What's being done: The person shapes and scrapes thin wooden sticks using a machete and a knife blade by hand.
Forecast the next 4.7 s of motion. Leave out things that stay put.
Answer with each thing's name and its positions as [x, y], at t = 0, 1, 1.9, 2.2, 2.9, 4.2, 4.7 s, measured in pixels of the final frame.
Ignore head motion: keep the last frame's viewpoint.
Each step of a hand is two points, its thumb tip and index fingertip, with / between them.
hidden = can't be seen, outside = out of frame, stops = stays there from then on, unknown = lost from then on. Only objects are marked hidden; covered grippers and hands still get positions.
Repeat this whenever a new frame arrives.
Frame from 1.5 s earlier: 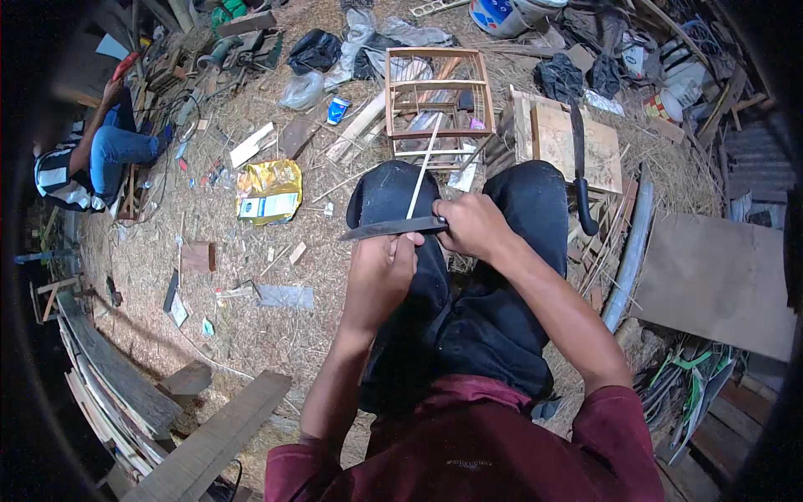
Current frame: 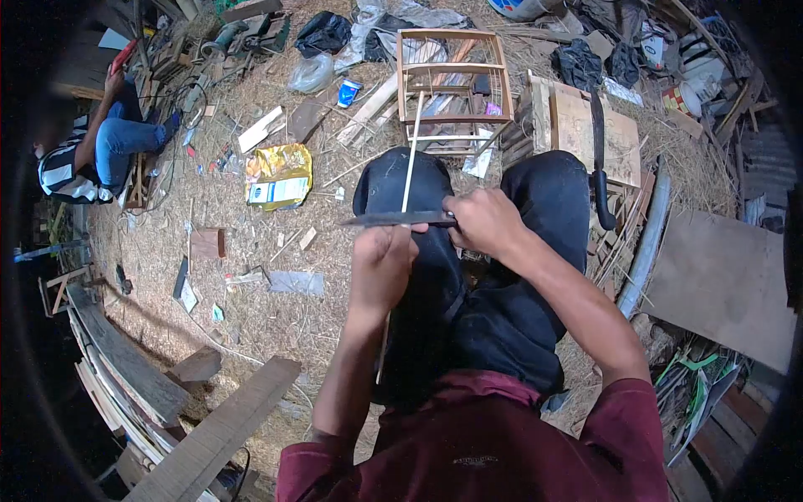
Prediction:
thin pale wooden stick: [405, 207] [410, 223] [414, 205] [412, 206] [413, 208] [581, 224] [562, 269]
small dark-bladed knife: [406, 218] [488, 85] [400, 192] [397, 199] [403, 194] [576, 211] [589, 222]
left hand: [407, 223]/[421, 234] [410, 234]/[430, 241] [413, 206]/[413, 196] [409, 213]/[408, 207] [414, 209]/[410, 202] [582, 223]/[577, 222] [557, 277]/[553, 278]
right hand: [459, 221]/[457, 212] [468, 121]/[471, 132] [448, 223]/[422, 193] [449, 223]/[417, 197] [452, 224]/[425, 190] [592, 264]/[594, 222] [599, 271]/[607, 232]

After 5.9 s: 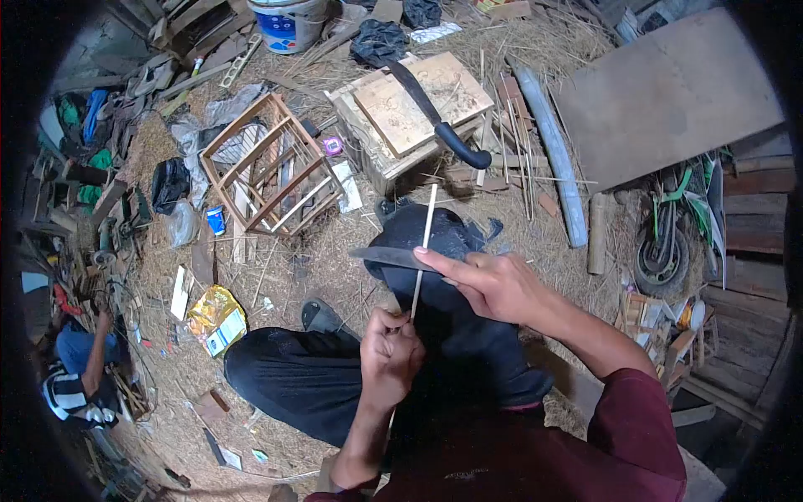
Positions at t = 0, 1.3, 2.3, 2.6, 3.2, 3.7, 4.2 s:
thin pale wooden stick: [413, 314] [409, 307] [426, 285] [433, 250] [404, 264] [411, 322] [414, 281]
small dark-bladed knife: [404, 259] [400, 259] [464, 224] [410, 260] [400, 261] [406, 239] [395, 274]
left hand: [407, 321]/[403, 325] [404, 314]/[399, 316] [426, 295]/[424, 287] [431, 273]/[426, 271] [407, 271]/[401, 269] [414, 334]/[405, 329] [416, 293]/[411, 289]
right hand: [458, 283]/[422, 253] [446, 287]/[421, 252] [491, 255]/[479, 206] [457, 283]/[428, 252] [448, 283]/[418, 254] [446, 271]/[422, 235] [447, 291]/[411, 265]

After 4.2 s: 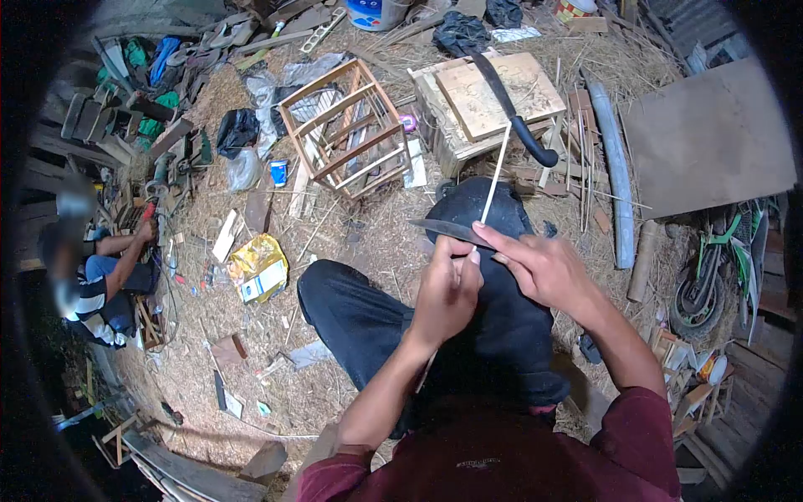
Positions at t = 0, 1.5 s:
thin pale wooden stick: [476, 245] [484, 220]
small dark-bladed knife: [460, 232] [468, 211]
left hand: [475, 256]/[472, 252] [485, 225]/[480, 228]
right hand: [505, 260]/[479, 225] [513, 245]/[484, 210]

